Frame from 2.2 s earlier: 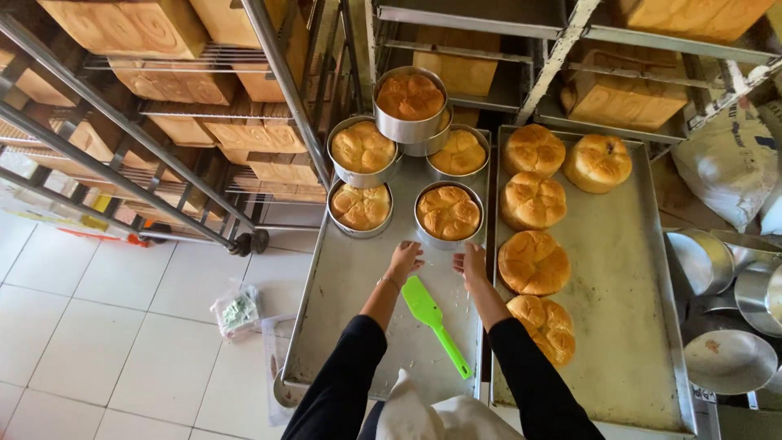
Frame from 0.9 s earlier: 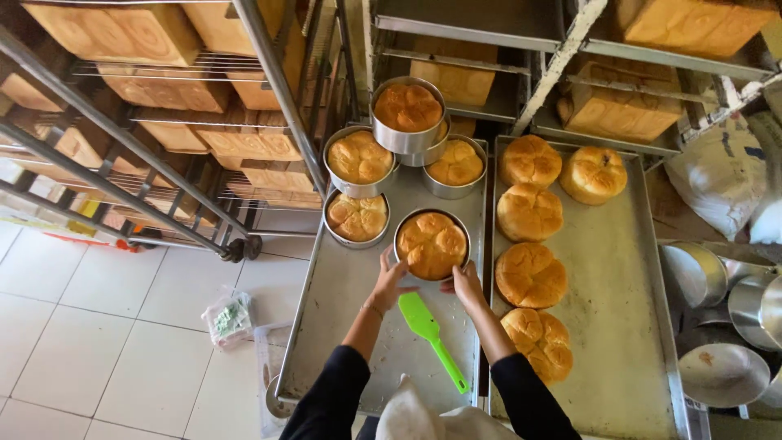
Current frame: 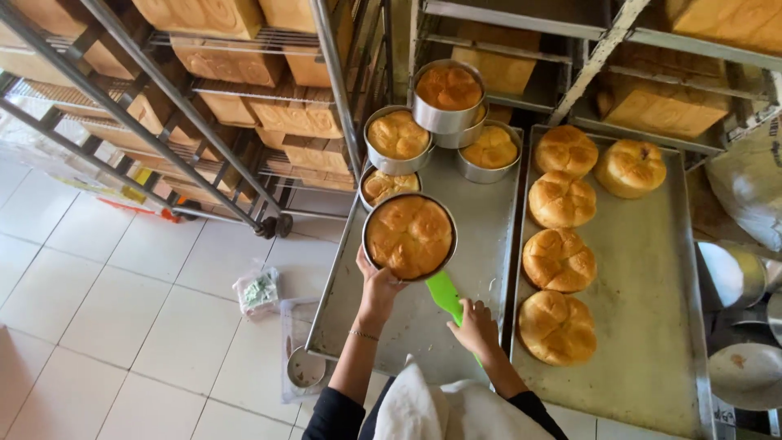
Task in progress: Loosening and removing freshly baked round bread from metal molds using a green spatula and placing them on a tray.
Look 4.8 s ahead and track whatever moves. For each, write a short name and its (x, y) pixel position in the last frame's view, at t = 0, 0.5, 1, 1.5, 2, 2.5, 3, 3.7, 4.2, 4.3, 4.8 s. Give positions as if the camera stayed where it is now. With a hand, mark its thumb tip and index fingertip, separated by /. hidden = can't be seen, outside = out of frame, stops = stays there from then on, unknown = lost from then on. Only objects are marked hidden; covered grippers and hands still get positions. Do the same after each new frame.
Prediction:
round golden bread: (409, 237) (391, 232) (388, 224) (392, 223) (404, 234) (422, 266) (436, 276) (417, 241) (421, 251) stops
round metal mold: (409, 237) (391, 230) (385, 220) (387, 219) (397, 228) (420, 259) (434, 266) (414, 239) (417, 249) stops
green spatula: (455, 308) (461, 301) (466, 247) (452, 255) (460, 250) (461, 250) (429, 273) (427, 285) (464, 261) (464, 254) (461, 231)
left hand: (392, 276)/(367, 242) (377, 278)/(363, 242) (386, 271)/(357, 238) (392, 270)/(354, 236) (393, 275)/(344, 235) (393, 295)/(377, 237) (405, 289)/(405, 232) (390, 277)/(368, 227) (398, 285)/(374, 239) stops
right hand: (447, 322)/(460, 295) (449, 313)/(456, 306) (464, 295)/(472, 277) (456, 302)/(458, 273) (463, 283)/(466, 265) (464, 272)/(464, 250) (450, 295)/(431, 268) (449, 307)/(433, 294) (481, 279)/(483, 282) (483, 272)/(484, 275) (471, 243)/(478, 250)

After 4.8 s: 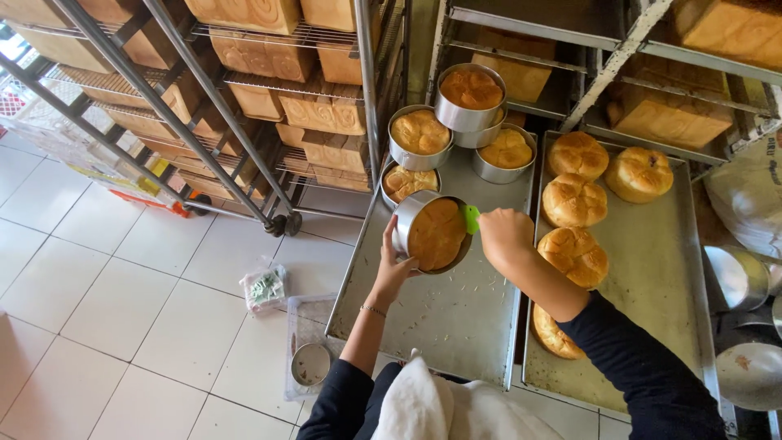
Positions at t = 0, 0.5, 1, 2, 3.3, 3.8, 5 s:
round golden bread: (437, 235) (437, 251) (431, 235) (413, 212) hidden (469, 240) (486, 250)
round metal mold: (433, 231) (436, 247) (429, 233) (406, 207) (443, 200) (453, 202) (400, 248)
green spatula: (473, 219) (441, 215) (427, 236) (455, 269) hidden hidden (475, 306)
left hand: (416, 263)/(393, 216) (410, 253)/(401, 216) (408, 250)/(398, 214) (393, 244)/(367, 196) (434, 250)/(459, 212) (439, 247)/(466, 209) (376, 243)/(363, 225)
right hand: (486, 226)/(493, 233) (469, 212)/(447, 211) (458, 229)/(435, 222) (465, 303)/(476, 290) (483, 206)/(459, 190) (493, 214)/(467, 191) (529, 249)/(505, 227)

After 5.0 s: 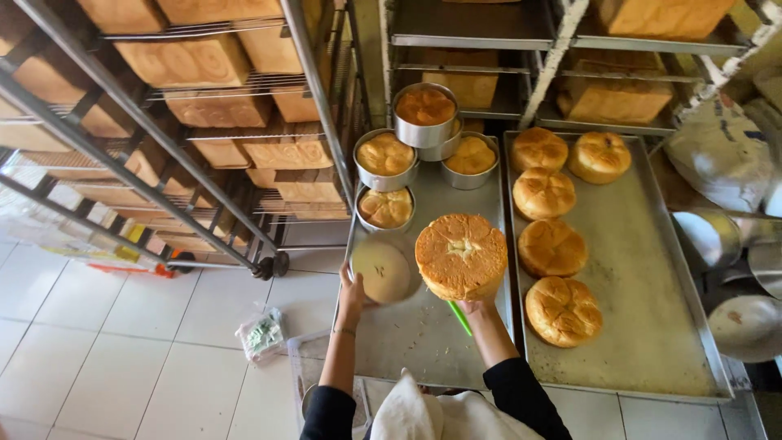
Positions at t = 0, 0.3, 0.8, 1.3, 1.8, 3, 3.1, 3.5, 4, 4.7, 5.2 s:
round golden bread: (461, 257) (470, 261) (458, 255) (455, 263) (482, 281) (650, 331) (645, 327) (651, 297) (668, 209) (620, 201) (612, 197)
round metal mold: (382, 269) (395, 288) stops
left hand: (358, 269)/(342, 254) (367, 292)/(362, 277) (430, 249)/(440, 232) (422, 250)/(453, 247) (451, 263)/(479, 265) (575, 305)/(595, 302) (572, 302)/(591, 300) (585, 275)/(605, 275) (599, 212)/(616, 210) (566, 210)/(573, 210) (560, 213)/(561, 211)
right hand: (501, 248)/(474, 231) (510, 256)/(482, 240) (489, 236)/(469, 216) (511, 223)/(498, 220) (523, 269)/(504, 264) (671, 320)/(637, 312) (669, 319)/(636, 312) (661, 295)/(636, 290) (682, 213)/(656, 210) (631, 198)/(616, 196) (626, 191)/(610, 191)

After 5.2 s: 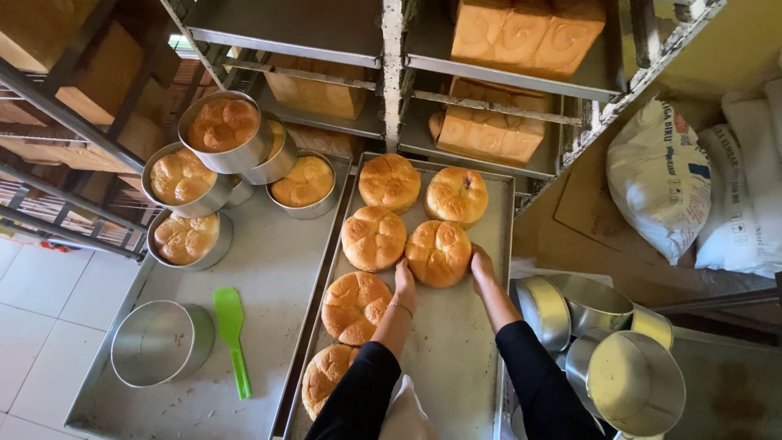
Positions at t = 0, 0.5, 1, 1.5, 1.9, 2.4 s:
left hand: (404, 255)/(413, 250) (404, 260)/(403, 251) (342, 314)/(350, 294) (242, 375)/(253, 357) (168, 397)/(174, 382) (178, 382)/(182, 369)
right hand: (469, 244)/(458, 239) (477, 260)/(475, 249) (408, 277)/(410, 266) (309, 322)/(307, 311) (234, 366)/(235, 353) (226, 365)/(227, 350)

